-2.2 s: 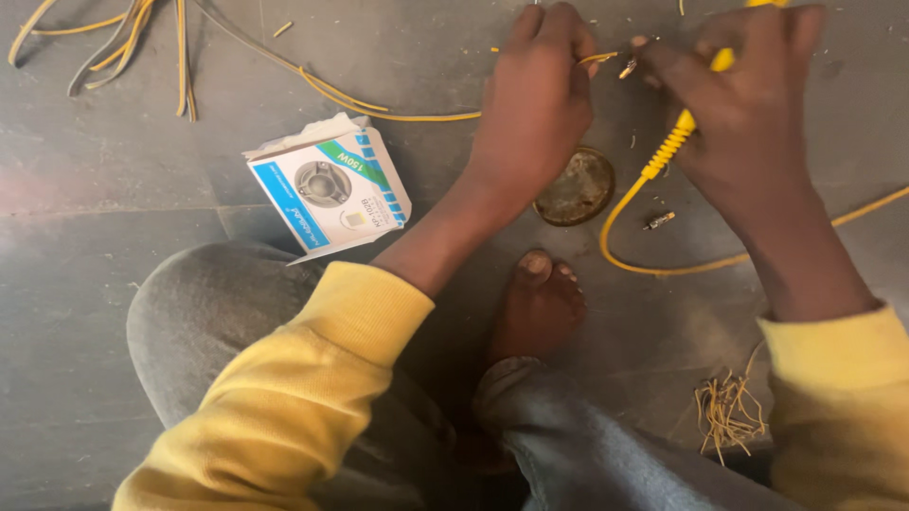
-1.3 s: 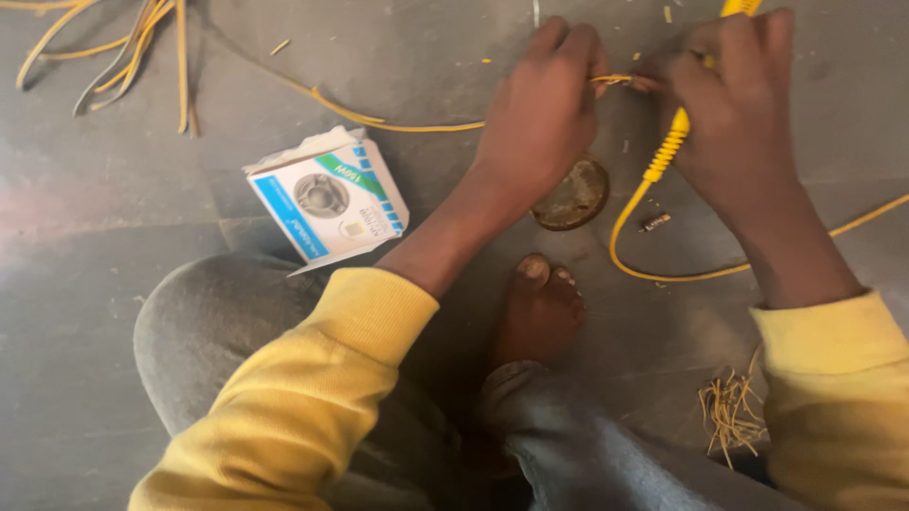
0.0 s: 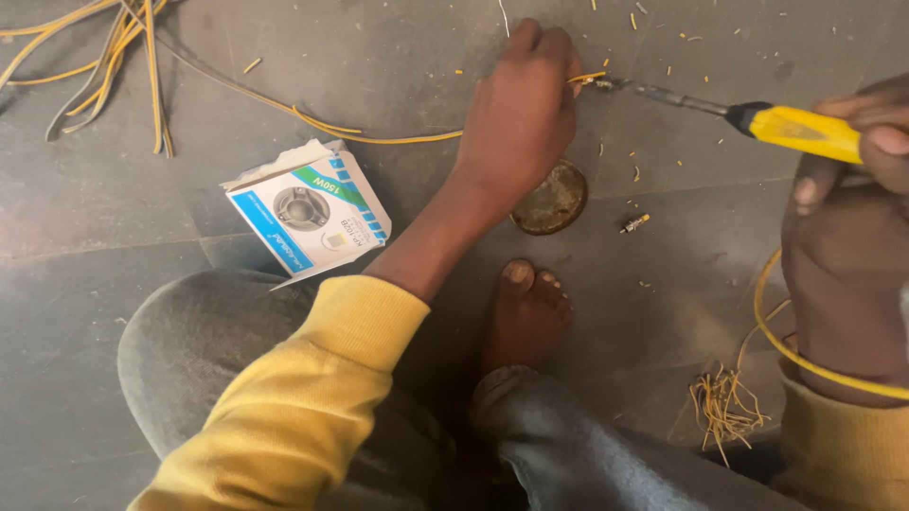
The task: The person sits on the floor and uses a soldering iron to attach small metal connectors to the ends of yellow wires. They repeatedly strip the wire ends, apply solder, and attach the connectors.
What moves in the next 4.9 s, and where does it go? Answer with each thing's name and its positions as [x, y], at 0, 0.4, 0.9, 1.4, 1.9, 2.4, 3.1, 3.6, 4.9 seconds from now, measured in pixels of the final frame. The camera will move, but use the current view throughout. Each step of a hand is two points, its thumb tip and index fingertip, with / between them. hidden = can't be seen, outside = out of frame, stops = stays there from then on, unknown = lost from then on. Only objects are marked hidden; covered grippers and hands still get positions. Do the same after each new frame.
yellow soldering iron: [795, 128] [780, 125] [775, 125] [739, 159] [747, 157] [747, 155] [740, 162] [730, 166] [744, 160]
right hand: [856, 157]/[840, 164] [859, 123]/[828, 135] [826, 143]/[818, 160] [749, 175]/[761, 174] [763, 168]/[773, 164] [760, 162]/[776, 162] [749, 170]/[766, 172] [727, 194]/[746, 187] [758, 180]/[770, 178]

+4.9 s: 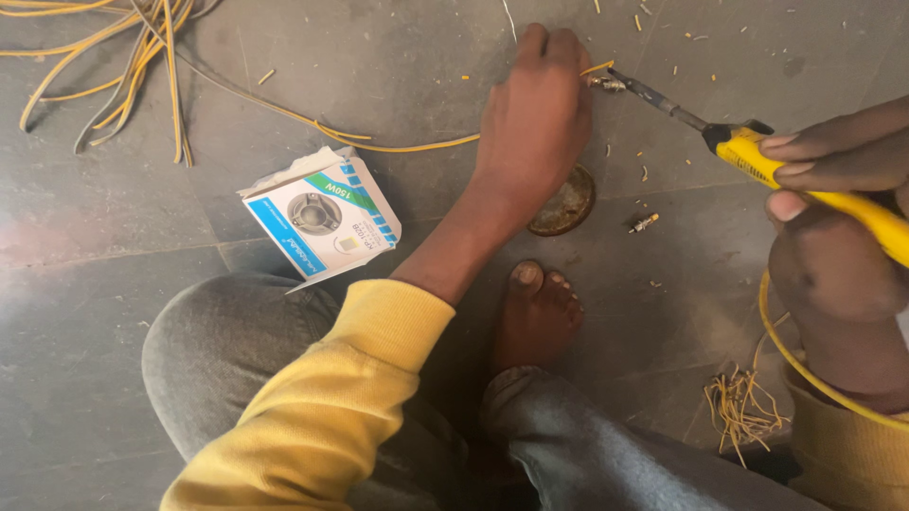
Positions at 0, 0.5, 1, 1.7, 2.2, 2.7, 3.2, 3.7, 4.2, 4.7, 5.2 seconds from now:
yellow soldering iron: [760, 160] [764, 164] [763, 159] [773, 161] [863, 318] outside outside outside [802, 211] [770, 190] [775, 188]
yellow and grey wire: [406, 149] [405, 149] [405, 146] [407, 146] [413, 201] [478, 201] [455, 194] [437, 222] [401, 203] [396, 212] [394, 200]
small metal connector: [609, 84] [610, 87] [606, 82] [616, 79] [629, 117] [685, 133] [686, 120] [647, 130] [602, 141] [611, 127] [607, 123]
left hand: [577, 80]/[569, 60] [573, 81]/[569, 63] [573, 83]/[570, 60] [578, 77]/[578, 59] [586, 123]/[584, 108] [654, 121]/[642, 109] [653, 124]/[655, 115] [605, 209]/[596, 203] [571, 176]/[567, 159] [561, 157]/[561, 146] [561, 144]/[551, 133]
right hand: [775, 181]/[787, 178] [787, 177]/[798, 177] [789, 174]/[798, 170] [780, 179]/[803, 179] [848, 315]/[876, 323] outside outside outside [882, 217]/[866, 217] [842, 185]/[827, 192] [850, 184]/[835, 192]

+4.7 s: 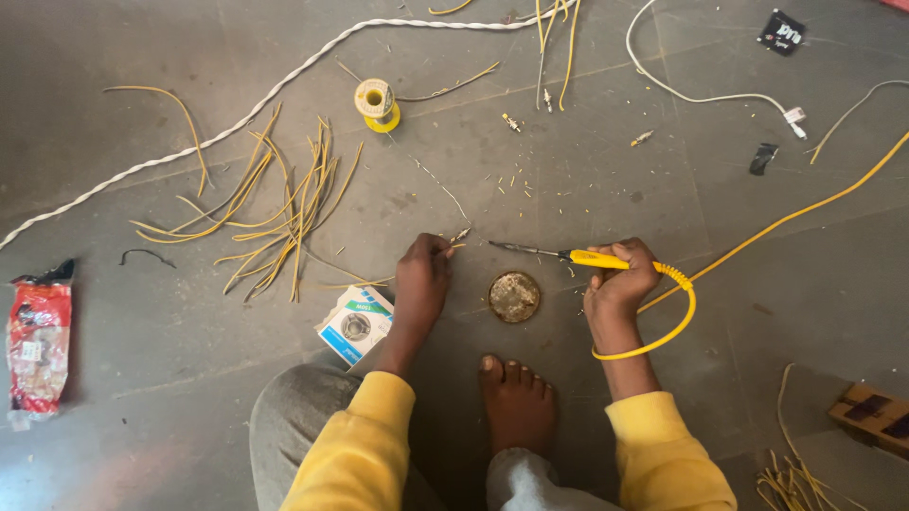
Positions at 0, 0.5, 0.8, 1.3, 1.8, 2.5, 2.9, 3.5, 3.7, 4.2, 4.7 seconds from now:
yellow soldering iron: [589, 258] [590, 257] [588, 258] [588, 259] [585, 258] [570, 210] [464, 159] [458, 174] stops
small metal connector: [463, 234] [467, 236] [468, 238] [470, 242] [456, 234] [455, 233] [439, 219] [434, 223] stops
left hand: [445, 252]/[441, 245] [449, 249]/[442, 244] [451, 250]/[442, 246] [450, 251]/[444, 250] [442, 243]/[434, 245] [434, 240]/[436, 241] [421, 228]/[420, 228] [420, 227]/[420, 224] [424, 233]/[422, 234] [431, 240]/[428, 239] [431, 239]/[424, 239]
right hand: [624, 246]/[620, 252] [627, 244]/[622, 250] [623, 245]/[621, 250] [621, 245]/[618, 249] [620, 244]/[614, 248] [602, 206]/[599, 202] [463, 201]/[462, 188] [448, 225]/[431, 214] stops

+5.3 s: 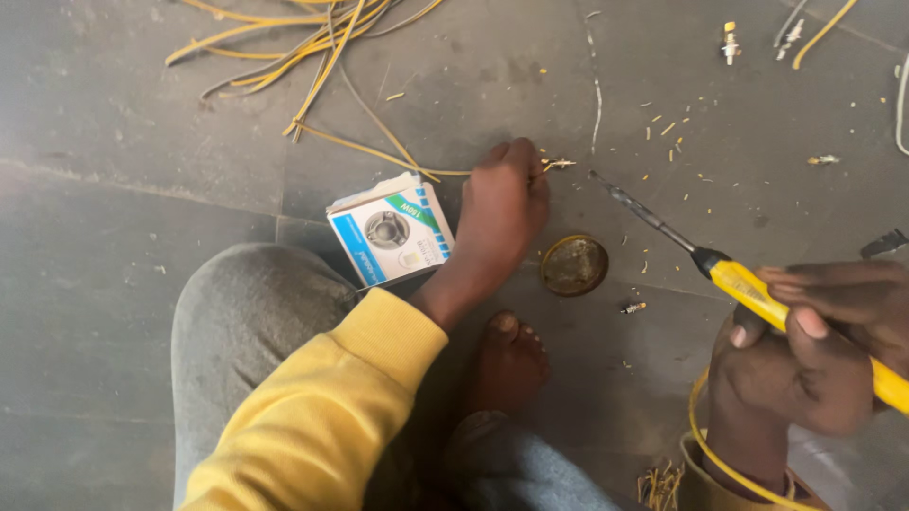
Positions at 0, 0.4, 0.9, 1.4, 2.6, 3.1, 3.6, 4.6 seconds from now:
yellow soldering iron: [741, 287] [673, 232] [656, 240] [634, 261] [626, 265] [621, 268] [690, 296] [729, 257]
right hand: [808, 297]/[802, 284] [718, 238]/[707, 233] [679, 243]/[685, 246] [634, 268]/[656, 267] [629, 278]/[648, 279] [623, 288]/[635, 281] [730, 323]/[726, 314] [773, 265]/[770, 269]

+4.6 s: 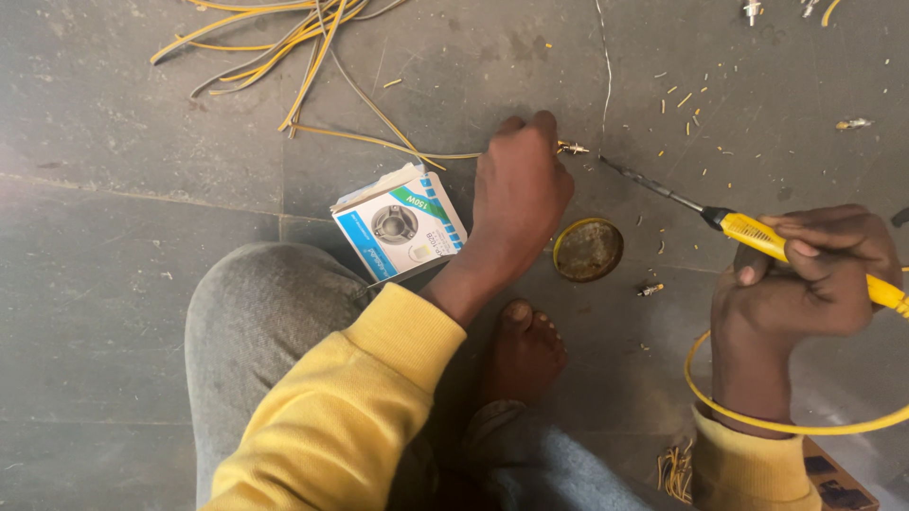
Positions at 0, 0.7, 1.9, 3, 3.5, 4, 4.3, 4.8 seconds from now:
yellow soldering iron: [753, 234] [755, 233] [656, 261] [624, 279] [624, 273] stops
right hand: [802, 242]/[798, 246] [811, 244]/[796, 245] [680, 276]/[682, 276] [620, 308]/[628, 302] [620, 305]/[630, 302] [623, 303]/[632, 298] [627, 301]/[636, 296] [631, 301]/[642, 290]

